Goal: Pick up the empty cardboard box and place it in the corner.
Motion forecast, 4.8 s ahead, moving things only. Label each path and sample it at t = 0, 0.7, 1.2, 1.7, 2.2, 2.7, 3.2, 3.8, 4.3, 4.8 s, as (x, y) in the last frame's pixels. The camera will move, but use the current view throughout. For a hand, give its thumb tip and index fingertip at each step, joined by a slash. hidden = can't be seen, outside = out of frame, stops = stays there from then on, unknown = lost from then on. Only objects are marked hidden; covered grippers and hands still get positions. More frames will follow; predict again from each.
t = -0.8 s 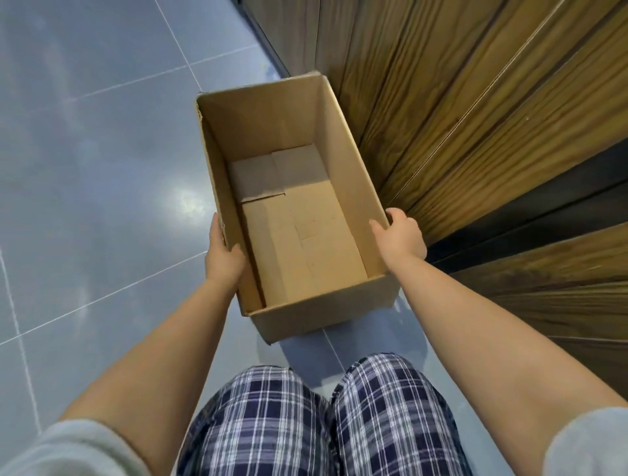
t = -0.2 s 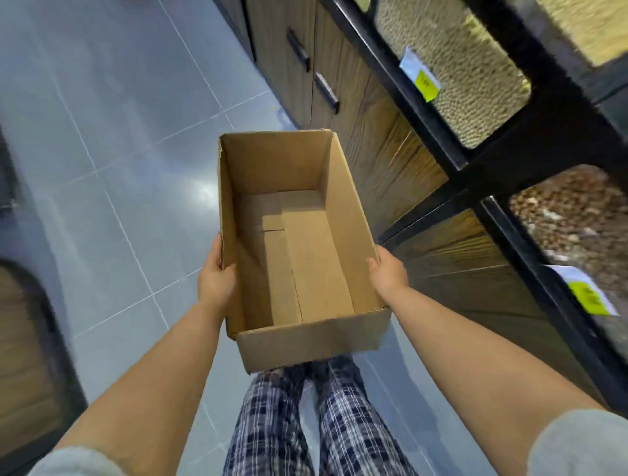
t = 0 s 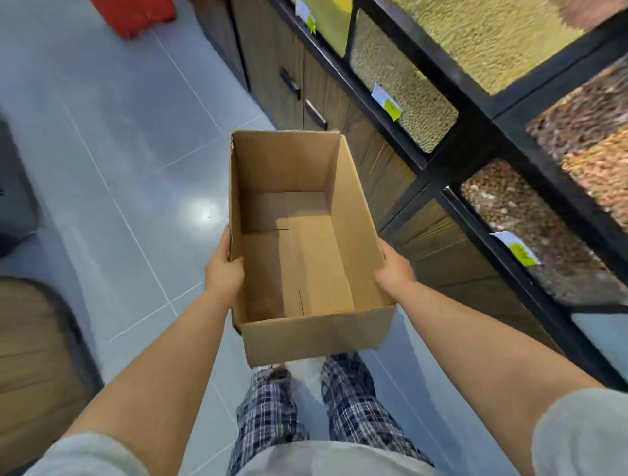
empty cardboard box: (304, 243) outside outside outside outside outside outside outside outside outside
left hand: (240, 253)/(228, 226) (273, 406)/(300, 353) outside outside outside outside outside outside outside outside
right hand: (373, 261)/(369, 246) outside outside outside outside unknown

